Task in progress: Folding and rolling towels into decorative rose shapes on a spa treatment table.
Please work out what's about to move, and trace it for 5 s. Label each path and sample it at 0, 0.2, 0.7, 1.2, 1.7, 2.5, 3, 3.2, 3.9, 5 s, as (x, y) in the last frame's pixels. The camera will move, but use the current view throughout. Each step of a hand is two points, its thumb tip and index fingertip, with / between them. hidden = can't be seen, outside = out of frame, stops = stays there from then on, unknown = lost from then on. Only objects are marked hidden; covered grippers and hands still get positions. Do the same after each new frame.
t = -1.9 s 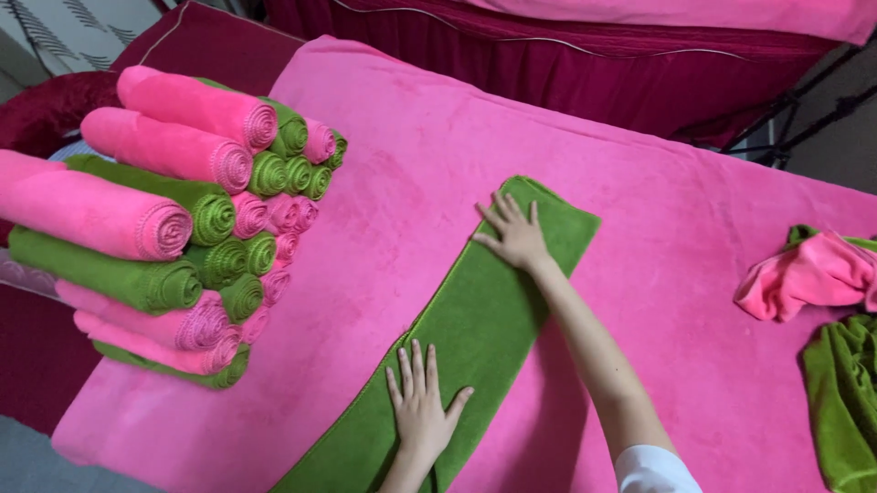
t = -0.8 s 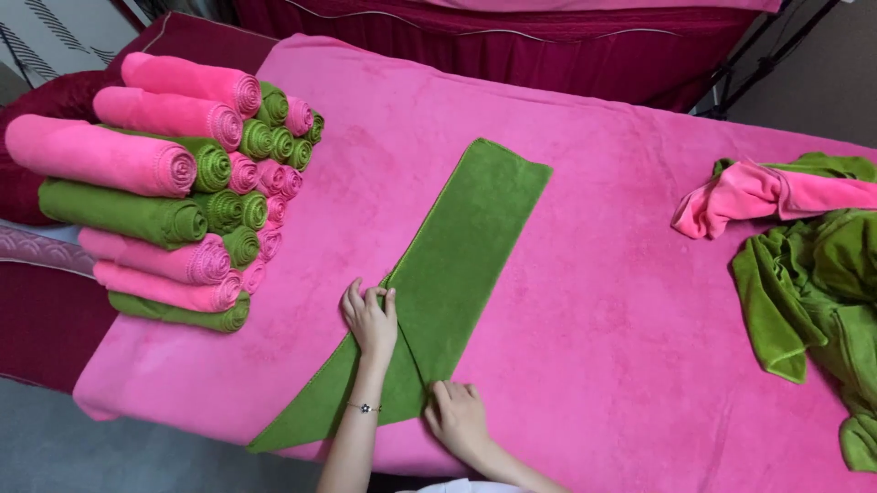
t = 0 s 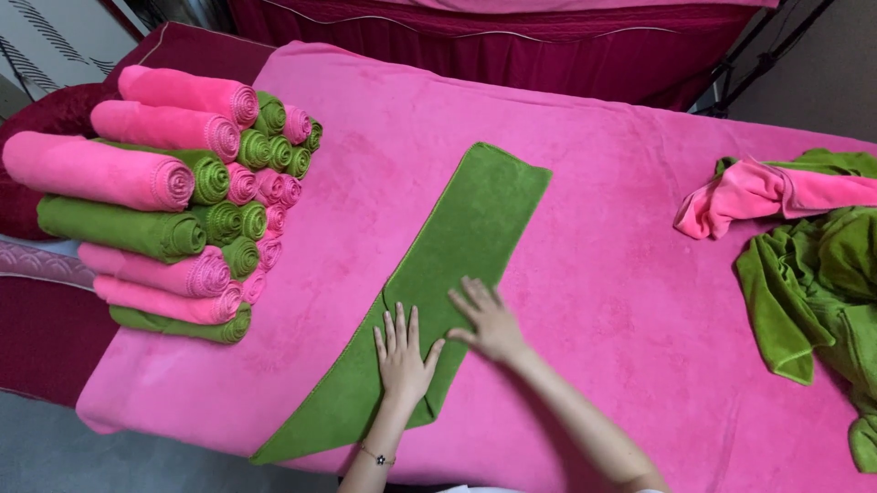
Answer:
green towel: (428, 299) (429, 296) (431, 292) (436, 289) (432, 291) (438, 295) (436, 289) (431, 293) (466, 338) (495, 328)
left hand: (445, 339)/(414, 308) (447, 347)/(410, 307) (448, 350)/(411, 309) (450, 350)/(414, 311) (441, 338)/(408, 304) (470, 413)/(456, 377) (426, 416)/(417, 394) (419, 399)/(417, 384) (375, 434)/(382, 414) (393, 279)/(387, 273)
right hand: (443, 331)/(447, 289) (493, 284)/(506, 249) (497, 208)/(506, 180) (422, 264)/(406, 233) (431, 270)/(424, 232) (489, 171)/(493, 153) (496, 297)/(475, 252) (499, 280)/(479, 263) (627, 272)/(614, 259) (638, 276)/(648, 264)

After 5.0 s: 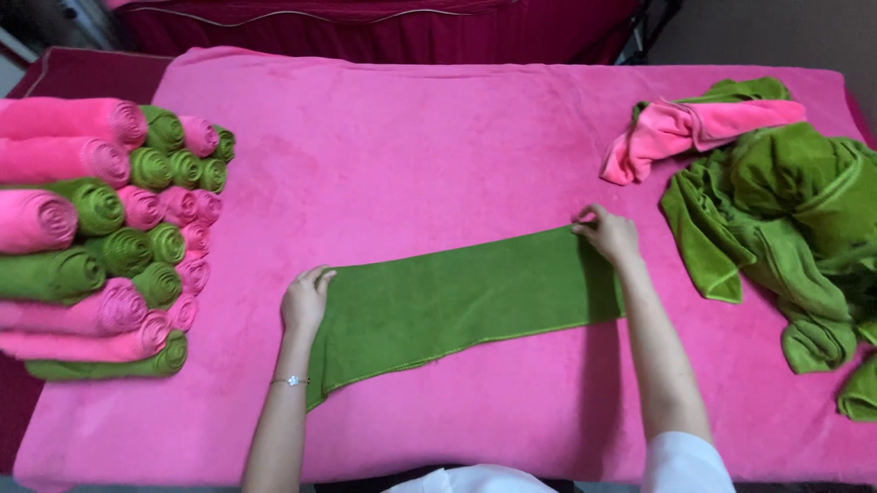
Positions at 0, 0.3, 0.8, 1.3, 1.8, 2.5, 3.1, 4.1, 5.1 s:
green towel: (445, 304) (445, 303) (436, 305) (436, 307) (430, 303) (418, 304) (432, 306) (435, 307) (427, 308)
left hand: (333, 275)/(328, 271) (304, 332)/(283, 335) (253, 393)/(240, 409) (344, 329)/(323, 314) (338, 278)/(320, 267) (317, 262)/(306, 270) (413, 329)/(362, 304) (308, 342)/(267, 332) (596, 218)/(574, 228)
right hand: (573, 228)/(581, 215) (597, 250)/(617, 262) (617, 280)/(633, 296) (507, 294)/(521, 267) (405, 308)/(413, 277) (528, 229)/(544, 210) (459, 302)/(476, 271) (601, 292)/(626, 280) (601, 312)/(613, 318)

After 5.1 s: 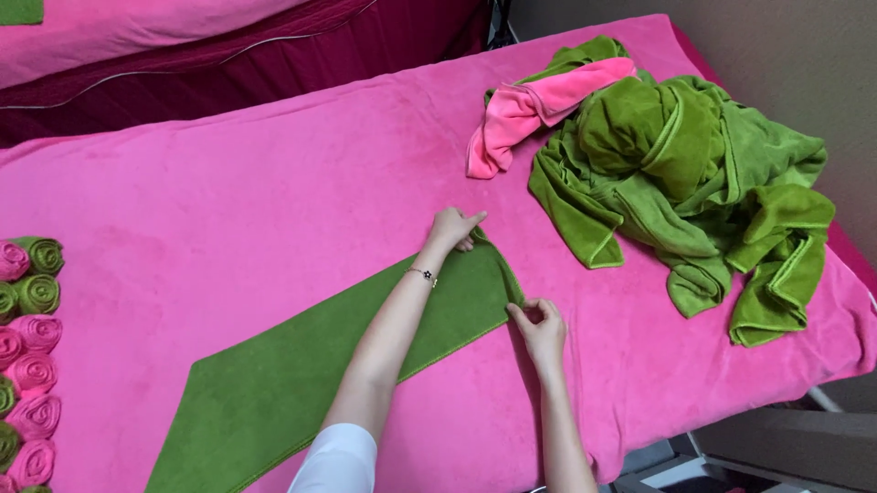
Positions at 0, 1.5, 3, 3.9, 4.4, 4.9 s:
green towel: (336, 356) (297, 390) (287, 386) (291, 381) (292, 385) (286, 390)
left hand: (483, 213)/(469, 226) (426, 388)/(401, 332) (402, 332)/(367, 288) (394, 317)/(381, 297) (429, 272)/(409, 273) (403, 280)/(394, 280)
right hand: (509, 307)/(523, 309) (445, 361)/(458, 335) (366, 314)/(383, 269) (443, 339)/(454, 328) (438, 345)/(443, 336) (438, 359)/(430, 341)

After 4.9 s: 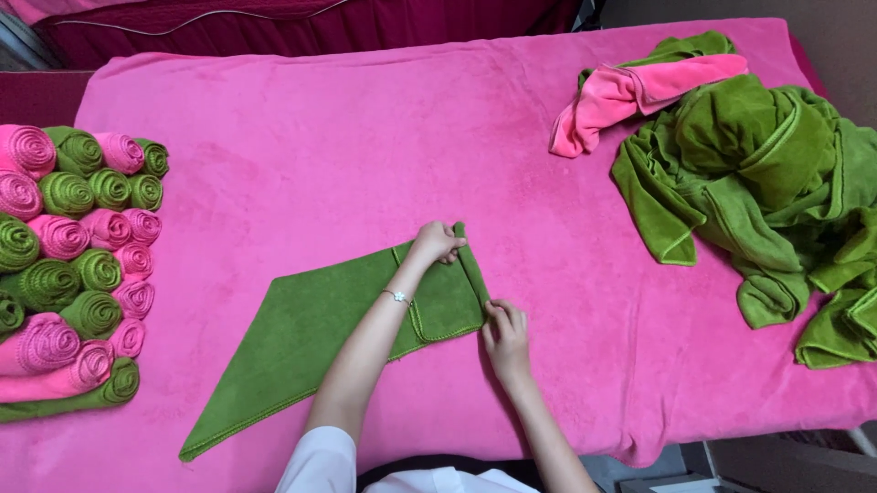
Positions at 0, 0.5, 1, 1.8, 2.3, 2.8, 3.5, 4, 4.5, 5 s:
green towel: (343, 322) (346, 324) (349, 328) (366, 322) (357, 318) (350, 313) (345, 310) (347, 310) (351, 311) (363, 307)
left hand: (464, 243)/(454, 241) (455, 247)/(465, 246) (458, 235)/(456, 236) (460, 234)/(459, 236) (437, 242)/(443, 229) (417, 256)/(412, 256) (435, 302)/(420, 279) (450, 257)/(439, 242) (461, 235)/(444, 226) (460, 227)/(441, 224)
right hand: (489, 322)/(485, 304) (479, 323)/(477, 315) (472, 323)/(483, 311) (483, 308)/(483, 293) (471, 279)/(472, 259) (466, 281)/(467, 259) (466, 283)/(467, 260) (466, 285)/(464, 261) (462, 298)/(456, 283) (478, 301)/(488, 286)

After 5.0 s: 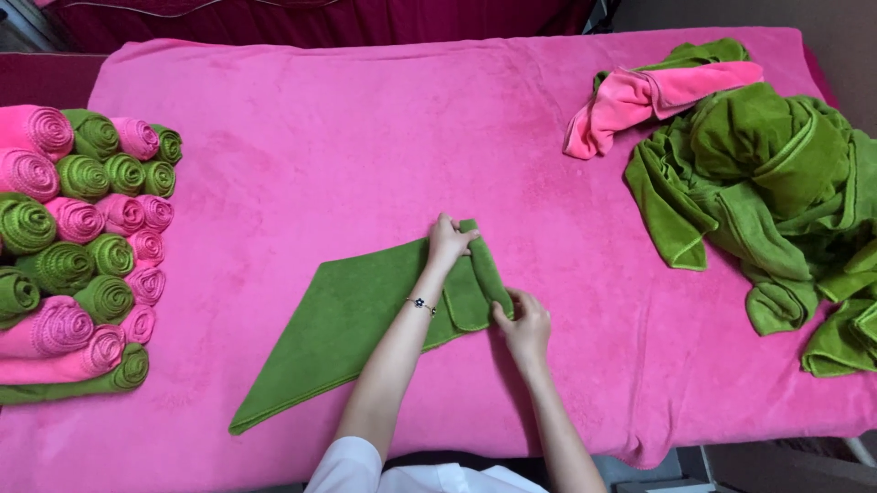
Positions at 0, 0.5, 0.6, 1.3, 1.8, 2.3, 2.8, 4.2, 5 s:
green towel: (377, 308) (376, 310) (375, 310) (378, 309) (378, 313) (374, 317) (389, 314) (423, 313) (439, 309)
left hand: (477, 230)/(456, 227) (472, 239)/(459, 232) (465, 239)/(457, 234) (476, 246)/(457, 231) (463, 254)/(444, 240) (474, 260)/(438, 249) (463, 252)/(446, 258) (466, 259)/(474, 255) (465, 279)/(467, 260)
right hand: (494, 305)/(504, 291) (479, 322)/(483, 299) (470, 326)/(478, 301) (477, 313)/(493, 292) (475, 323)/(479, 299) (460, 324)/(461, 313) (466, 322)/(486, 298) (488, 323)/(501, 304) (488, 321)/(515, 295)

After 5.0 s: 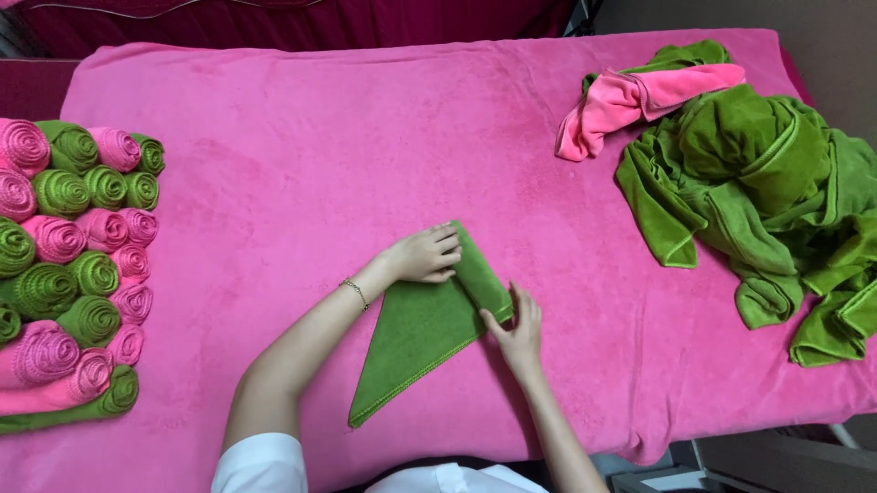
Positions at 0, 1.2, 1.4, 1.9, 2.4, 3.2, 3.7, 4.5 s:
green towel: (432, 304) (465, 293) (467, 289) (475, 279) (476, 281) (473, 287) (476, 275) (480, 284)
left hand: (457, 273)/(457, 255) (468, 277)/(480, 242) (459, 267)/(491, 244) (473, 268)/(494, 246) (471, 256)/(496, 251) (459, 290)/(478, 256) (468, 279)/(487, 242) (479, 288)/(482, 264)
right hand: (481, 314)/(505, 287) (493, 289)/(510, 258) (500, 281)/(511, 256) (494, 286)/(508, 258) (464, 387)/(458, 384) (494, 301)/(511, 262) (506, 282)/(512, 252) (488, 372)/(482, 361)

